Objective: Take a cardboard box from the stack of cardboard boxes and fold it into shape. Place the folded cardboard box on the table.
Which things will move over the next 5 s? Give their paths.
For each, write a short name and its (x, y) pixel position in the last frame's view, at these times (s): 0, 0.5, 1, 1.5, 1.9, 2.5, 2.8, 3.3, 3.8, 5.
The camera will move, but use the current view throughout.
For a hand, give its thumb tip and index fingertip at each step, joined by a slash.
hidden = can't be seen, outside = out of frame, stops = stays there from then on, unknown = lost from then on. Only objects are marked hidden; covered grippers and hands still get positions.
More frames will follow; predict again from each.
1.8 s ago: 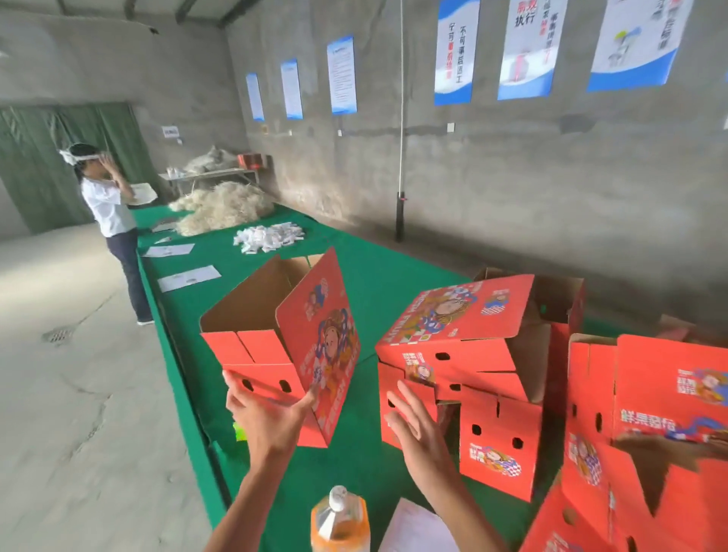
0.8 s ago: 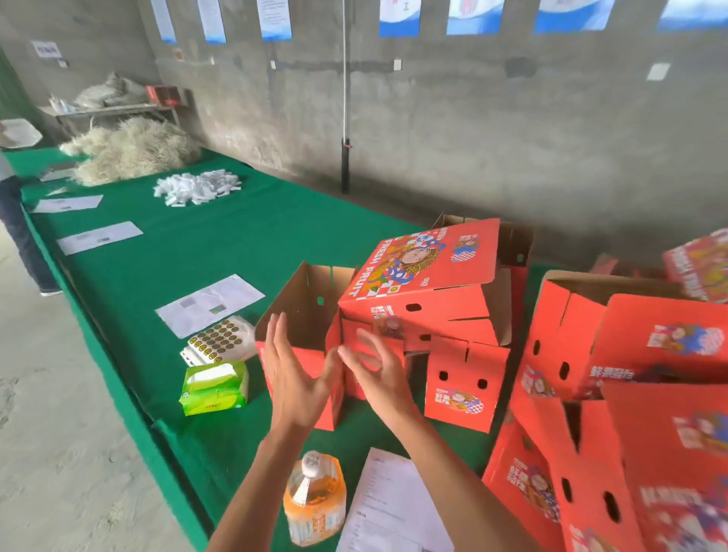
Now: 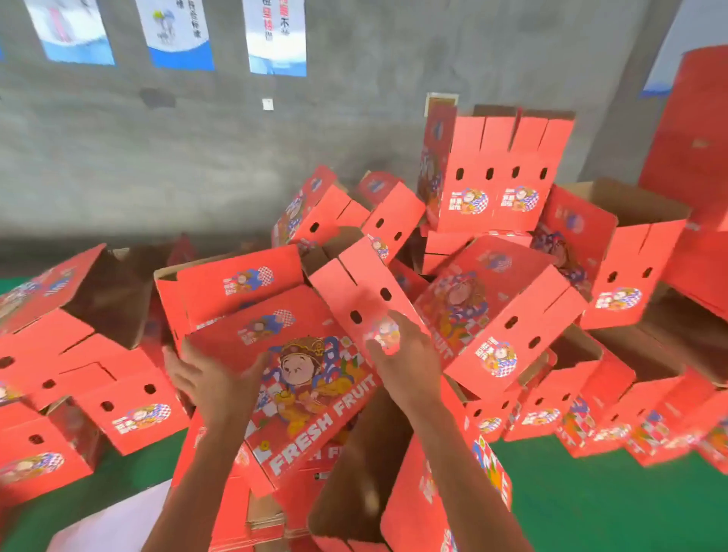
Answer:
red cardboard fruit box: (284, 387) (299, 395) (224, 390) outside outside outside outside outside outside outside
red cardboard fruit box: (398, 478) (412, 483) (382, 423) (200, 310) outside outside outside outside outside outside
red cardboard fruit box: (227, 294) (227, 294) (227, 294) hidden hidden hidden hidden hidden hidden (255, 329)
red cardboard fruit box: (362, 296) (370, 302) (370, 302) hidden hidden hidden hidden hidden hidden (352, 332)
left hand: (269, 357)/(191, 345) (259, 354)/(253, 347) (259, 328)/(250, 342) outside outside outside outside outside outside (297, 416)/(295, 389)
right hand: (372, 338)/(389, 311) (433, 414)/(455, 391) (455, 328)/(452, 329) (292, 163)/(286, 171) outside outside outside (2, 287)/(15, 283) outside (324, 397)/(331, 379)

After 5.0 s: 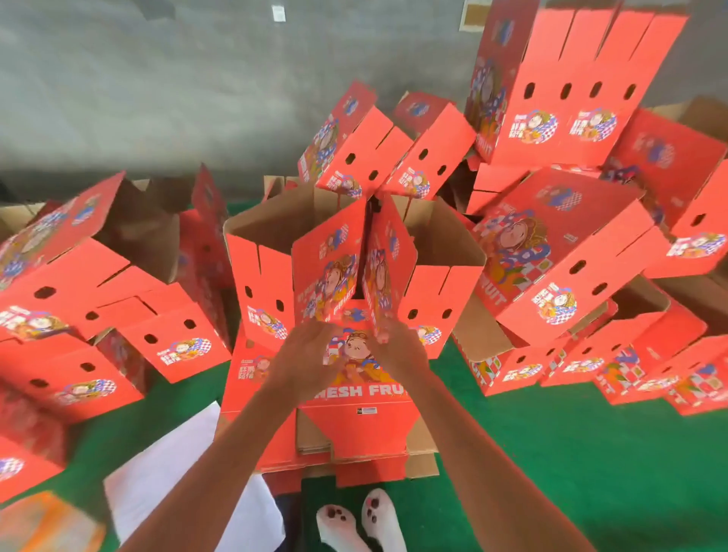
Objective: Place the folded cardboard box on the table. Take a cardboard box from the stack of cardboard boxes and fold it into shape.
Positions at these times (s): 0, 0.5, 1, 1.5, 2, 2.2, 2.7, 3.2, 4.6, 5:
red cardboard fruit box: (341, 393) (341, 393) (324, 400) (323, 402) (329, 361) (329, 352) (335, 360) (342, 368) (345, 377) (335, 370)
red cardboard fruit box: (296, 267) (107, 243) stops
red cardboard fruit box: (423, 273) (432, 243) stops
left hand: (344, 357)/(340, 330) (315, 454)/(289, 388) (300, 450)/(286, 420) (262, 458)/(262, 441) (248, 333)/(254, 328) (228, 301)/(236, 307) unknown
right hand: (369, 340)/(375, 321) (356, 462)/(352, 401) (363, 457)/(362, 407) (377, 455)/(383, 410) (431, 361)/(434, 351) (445, 335)/(448, 317) unknown

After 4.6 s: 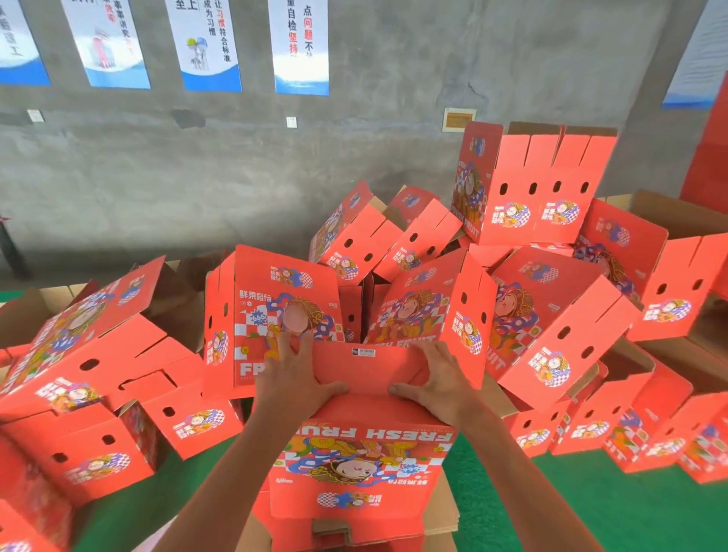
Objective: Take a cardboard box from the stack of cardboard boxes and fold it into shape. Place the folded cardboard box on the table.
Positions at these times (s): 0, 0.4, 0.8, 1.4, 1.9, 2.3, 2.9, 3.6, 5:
red cardboard fruit box: (364, 438) (354, 434) (324, 343) (407, 338) (642, 403) (660, 533) (706, 509) outside (692, 496)
red cardboard fruit box: (353, 533) (353, 533) (353, 533) (353, 533) (353, 533) (353, 533) (353, 533) (353, 533) (337, 464)
left hand: (348, 373)/(308, 330) (295, 328)/(277, 341) (214, 287)/(223, 306) (325, 289)/(362, 288) (492, 305)/(539, 327) (557, 444)/(566, 458) (622, 517)/(587, 489) (708, 487)/(704, 478) (263, 495)/(272, 488)
right hand: (387, 383)/(405, 344) (427, 353)/(414, 391) (442, 233)/(419, 240) (407, 362)/(437, 318) (557, 457)/(609, 434) outside outside (704, 543)/(726, 519) (421, 497)/(430, 475)

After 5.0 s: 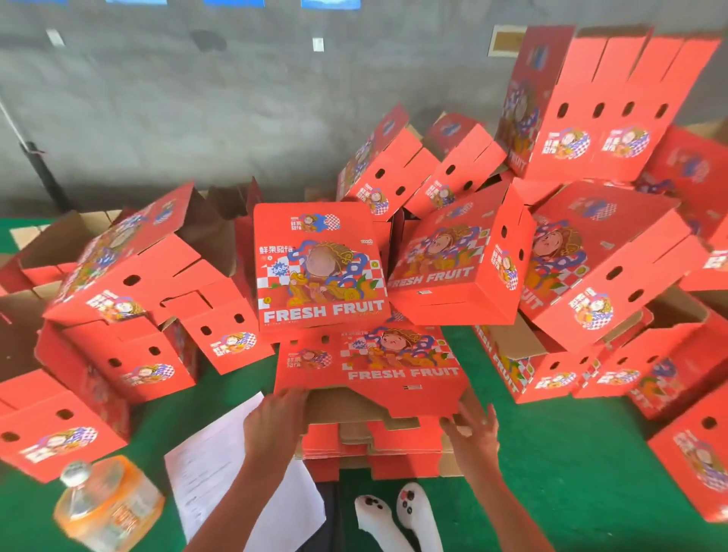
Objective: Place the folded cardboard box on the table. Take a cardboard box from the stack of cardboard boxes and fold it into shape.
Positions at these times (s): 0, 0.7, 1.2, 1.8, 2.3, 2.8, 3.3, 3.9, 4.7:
red cardboard fruit box: (370, 376) (384, 341) (393, 363) (402, 363) (396, 362) (394, 372) (394, 376) (390, 377) (472, 416)
left hand: (294, 407)/(302, 402) (321, 323)/(313, 328) (294, 292)/(285, 304) (323, 292)/(318, 237) (360, 299)/(378, 242) (366, 271)/(383, 274) (407, 311)/(384, 265) (351, 268)/(330, 280) (487, 325)/(488, 367)
right hand: (441, 422)/(451, 404) (484, 323)/(451, 338) (471, 344)/(487, 330) (479, 327)/(514, 283) (467, 327)/(457, 311) (466, 314)/(476, 284) (479, 327)/(485, 304) (457, 354)/(440, 375) (434, 405)/(459, 380)

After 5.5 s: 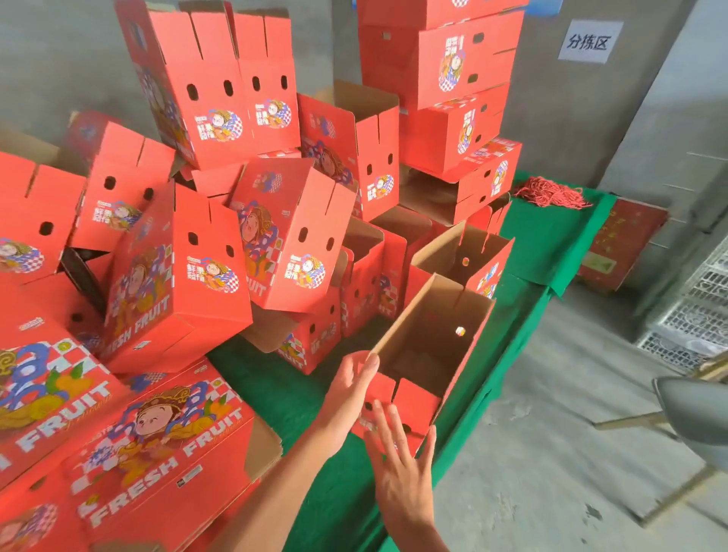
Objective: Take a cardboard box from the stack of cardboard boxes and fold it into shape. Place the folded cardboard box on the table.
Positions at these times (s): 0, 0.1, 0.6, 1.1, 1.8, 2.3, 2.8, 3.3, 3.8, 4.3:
red cardboard fruit box: (427, 359) (440, 324) (458, 232) (85, 543) stops
red cardboard fruit box: (148, 461) (148, 461) (148, 461) (148, 461) (112, 504) (115, 502) (68, 504) (53, 535) (39, 540) (51, 537)
left hand: (381, 355)/(381, 356) (394, 347)/(388, 345) (389, 306)/(390, 305) (295, 367)/(299, 355) outside outside outside outside outside outside
right hand: (392, 466)/(374, 423) (399, 465)/(381, 411) (411, 417)/(394, 375) (317, 429)/(317, 400) (206, 484)/(229, 432) (238, 455)/(261, 439) (236, 402)/(242, 369) (167, 362)/(158, 346) (167, 370)/(170, 379) (205, 302)/(172, 356)

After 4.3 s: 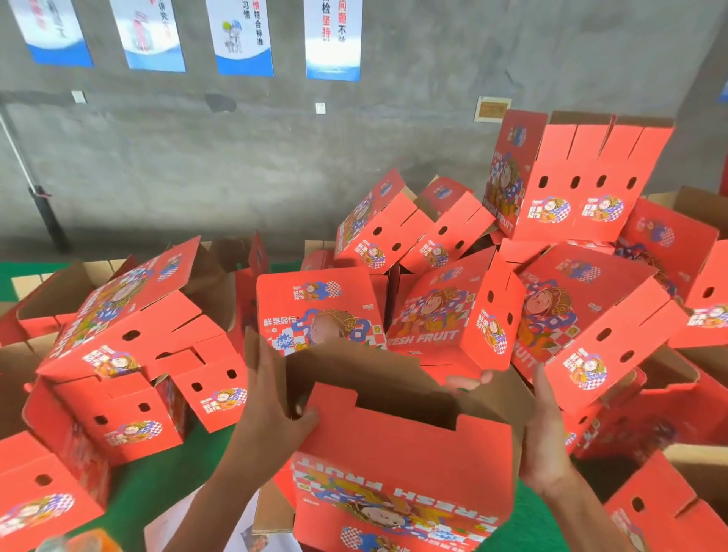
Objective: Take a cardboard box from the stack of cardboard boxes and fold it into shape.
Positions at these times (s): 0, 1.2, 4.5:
red cardboard fruit box: (392, 455) (373, 470) hidden
left hand: (315, 411)/(269, 331) (321, 411)/(330, 390) unknown
right hand: (527, 359)/(481, 384) (417, 404)/(394, 398) unknown

